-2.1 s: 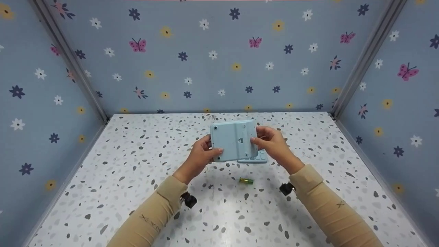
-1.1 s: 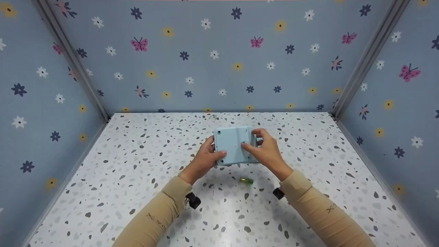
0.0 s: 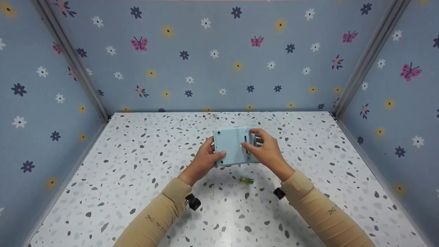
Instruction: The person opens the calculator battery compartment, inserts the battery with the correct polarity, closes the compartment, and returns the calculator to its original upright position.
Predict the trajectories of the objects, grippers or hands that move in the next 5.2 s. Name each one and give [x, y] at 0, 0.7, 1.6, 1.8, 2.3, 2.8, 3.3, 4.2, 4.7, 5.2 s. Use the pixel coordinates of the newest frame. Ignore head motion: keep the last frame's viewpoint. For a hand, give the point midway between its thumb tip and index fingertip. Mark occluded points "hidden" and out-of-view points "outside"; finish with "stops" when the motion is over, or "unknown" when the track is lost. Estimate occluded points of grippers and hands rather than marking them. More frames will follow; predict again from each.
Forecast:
light blue calculator: [235, 146] [235, 146] [233, 145] [231, 145] [226, 145] [224, 145] [222, 145] stops
small light blue battery cover: [249, 142] [250, 142] [249, 143] [254, 140] [263, 140] [268, 143] [271, 151] [275, 169] [277, 176] [277, 177]
left hand: [219, 140] [220, 140] [218, 140] [215, 140] [210, 140] [208, 140] [206, 140] stops
right hand: [241, 134] [240, 137] [242, 137] [247, 134] [256, 135] [261, 139] [265, 148] [269, 168] [272, 174] [272, 175]

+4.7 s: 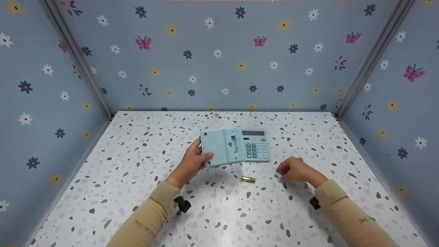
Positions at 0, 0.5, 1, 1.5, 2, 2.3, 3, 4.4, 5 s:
green and gold battery: [248, 179] [248, 179] [248, 179] [248, 179] [248, 179] [248, 179] [246, 180] [251, 153] [249, 143]
right hand: [274, 174] [274, 175] [270, 167] [258, 166] [247, 171] [244, 174] [240, 179] [244, 152] [243, 142]

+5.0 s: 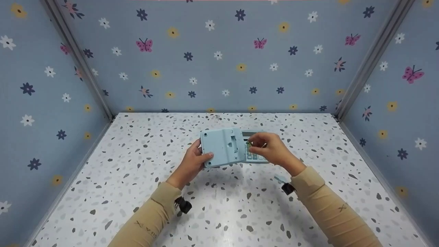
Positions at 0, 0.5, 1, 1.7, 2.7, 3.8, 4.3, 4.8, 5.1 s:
light blue calculator: [224, 147] [225, 147] [225, 147] [229, 148] [232, 150] stops
green and gold battery: [250, 144] [250, 142] [250, 143] [244, 146] [246, 149] stops
left hand: [207, 141] [208, 141] [208, 141] [213, 143] [217, 144] stops

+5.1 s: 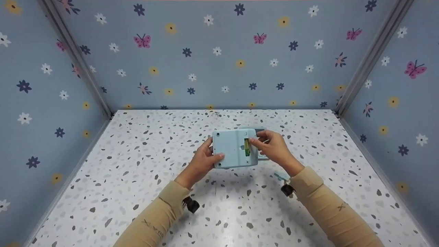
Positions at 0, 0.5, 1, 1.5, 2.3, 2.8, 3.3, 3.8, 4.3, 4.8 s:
small light blue battery cover: [280, 176] [280, 176] [280, 176] [280, 176] [280, 176] [280, 175] [279, 175] [279, 175] [282, 168] [280, 159]
right hand: [247, 135] [258, 135] [267, 140] [271, 149] [273, 168] [273, 174] [273, 175] [274, 175] [274, 165] [273, 156]

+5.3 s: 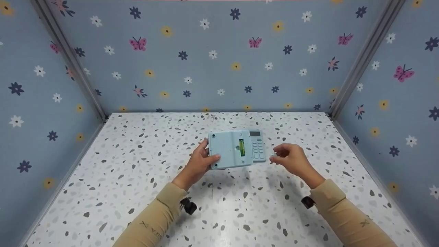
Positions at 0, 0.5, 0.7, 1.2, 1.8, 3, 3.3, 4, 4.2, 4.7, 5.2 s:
small light blue battery cover: [274, 155] [269, 152] [266, 150] [258, 148] [253, 147] [252, 147] stops
left hand: [213, 142] [216, 143] [217, 143] [219, 143] stops
right hand: [267, 152] [262, 149] [259, 149] [251, 147] [246, 145] [245, 146] [246, 146] [246, 144] stops

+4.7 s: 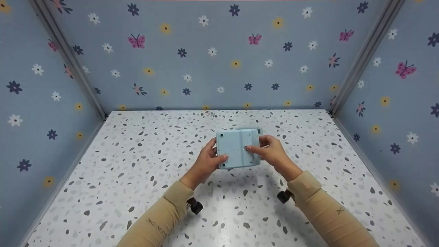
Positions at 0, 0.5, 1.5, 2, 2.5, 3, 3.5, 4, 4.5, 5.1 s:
light blue calculator: [237, 148] [236, 148] [231, 133] [232, 141] [231, 142] [232, 142] [233, 141] [233, 141] [229, 139] [219, 134]
left hand: [221, 142] [222, 140] [218, 140] [226, 148] [227, 152] [226, 151] [220, 143] [217, 140] [213, 143] [204, 138]
right hand: [246, 142] [248, 139] [248, 133] [242, 134] [240, 139] [242, 139] [245, 137] [244, 136] [239, 134] [230, 131]

